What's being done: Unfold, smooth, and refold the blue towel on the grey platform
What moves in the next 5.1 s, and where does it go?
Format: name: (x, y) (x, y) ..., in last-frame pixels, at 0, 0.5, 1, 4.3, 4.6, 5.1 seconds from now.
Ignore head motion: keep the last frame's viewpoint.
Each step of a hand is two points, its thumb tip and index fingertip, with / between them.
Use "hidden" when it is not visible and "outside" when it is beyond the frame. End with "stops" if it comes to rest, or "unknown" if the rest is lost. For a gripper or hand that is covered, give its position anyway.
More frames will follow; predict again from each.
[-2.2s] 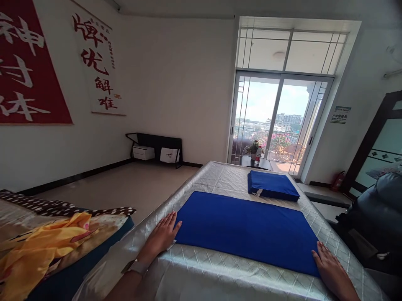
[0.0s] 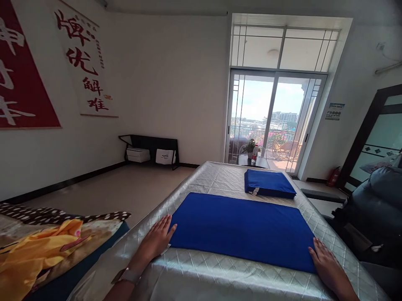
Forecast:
right hand: (312, 255)/(311, 243) (312, 254)/(311, 242) (313, 255)/(311, 243) (306, 252)/(302, 247) (257, 227)/(253, 218) (242, 229)/(244, 218)

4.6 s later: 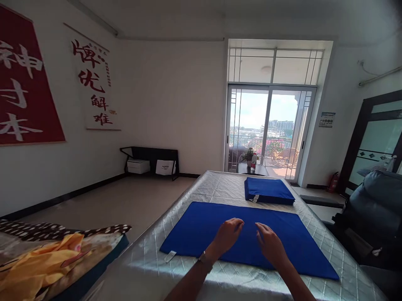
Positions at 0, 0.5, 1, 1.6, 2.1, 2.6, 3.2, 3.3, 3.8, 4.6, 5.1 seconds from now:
left hand: (244, 223)/(246, 225) (242, 233)/(240, 224) (228, 234)/(225, 223) (189, 236)/(184, 224) (219, 226)/(217, 214) (243, 228)/(240, 218) (233, 225)/(230, 215) (221, 222)/(217, 214) (192, 219)/(187, 213) (202, 213)/(199, 206) (243, 213)/(244, 207)
right hand: (258, 232)/(254, 224) (243, 236)/(245, 225) (259, 240)/(262, 228) (305, 254)/(305, 242) (271, 232)/(270, 223) (244, 226)/(245, 218) (255, 228)/(260, 219) (268, 230)/(271, 222) (299, 239)/(299, 231) (294, 232)/(292, 224) (244, 213)/(243, 208)

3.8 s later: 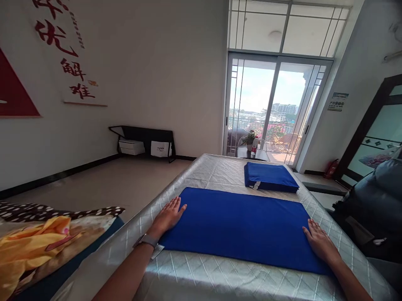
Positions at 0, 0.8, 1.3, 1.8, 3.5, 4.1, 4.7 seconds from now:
left hand: (186, 207)/(181, 199) (198, 201)/(194, 192) (244, 202)/(245, 195) (227, 197)/(227, 192) (196, 191)/(194, 185) (243, 203)/(245, 196) (237, 201)/(238, 195)
right hand: (305, 231)/(304, 222) (300, 223)/(297, 214) (244, 202)/(243, 195) (263, 202)/(264, 196) (297, 209)/(297, 202) (243, 203)/(243, 196) (247, 203)/(249, 196)

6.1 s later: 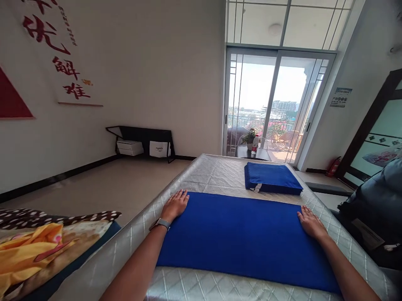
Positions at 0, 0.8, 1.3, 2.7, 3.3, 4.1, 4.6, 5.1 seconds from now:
left hand: (186, 199)/(187, 192) (244, 211)/(245, 203) (231, 205)/(232, 198) (217, 202)/(218, 194) (217, 202)/(218, 194) (194, 200)/(196, 193) (192, 196)/(191, 190) (242, 212)/(246, 203)
right hand: (300, 215)/(303, 209) (245, 214)/(244, 204) (263, 209)/(267, 201) (298, 214)/(299, 208) (298, 214)/(299, 207) (299, 215)/(300, 208) (298, 213)/(298, 207) (242, 208)/(242, 201)

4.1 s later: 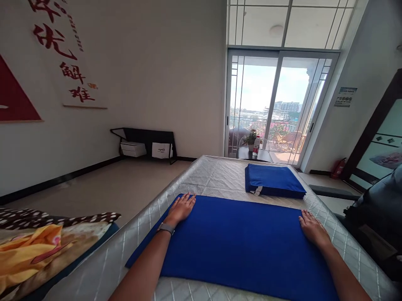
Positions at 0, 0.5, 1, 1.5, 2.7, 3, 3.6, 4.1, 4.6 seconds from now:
blue towel with white tag: (246, 238) (244, 239) (243, 240) (242, 241) (240, 242) (239, 241) (244, 244) (243, 243) (238, 241)
left hand: (192, 204)/(194, 196) (190, 199)/(189, 193) (241, 217)/(245, 208) (215, 208)/(216, 199) (184, 204)/(184, 197) (185, 205)/(185, 197) (211, 205)/(211, 197) (236, 213)/(237, 204) (237, 213)/(240, 204)
right hand: (302, 220)/(303, 213) (301, 219)/(301, 212) (241, 213)/(241, 205) (259, 214)/(261, 205) (302, 220)/(303, 212) (303, 221)/(303, 212) (291, 217)/(290, 207) (281, 220)/(279, 210) (244, 215)/(246, 204)

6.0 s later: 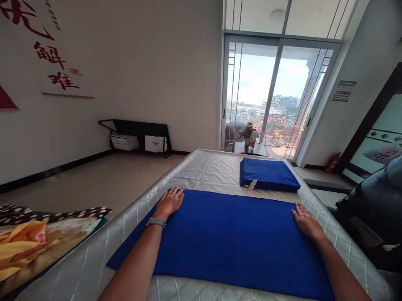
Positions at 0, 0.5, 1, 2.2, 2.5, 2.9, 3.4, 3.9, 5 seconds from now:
left hand: (182, 195)/(183, 188) (200, 193)/(201, 185) (233, 215)/(236, 204) (185, 193)/(182, 187) (187, 193)/(184, 186) (234, 214)/(236, 202) (204, 198)/(203, 191) (191, 195)/(189, 187) (226, 206)/(227, 196)
right hand: (293, 213)/(296, 205) (290, 212)/(287, 204) (233, 211)/(235, 202) (294, 213)/(296, 205) stops

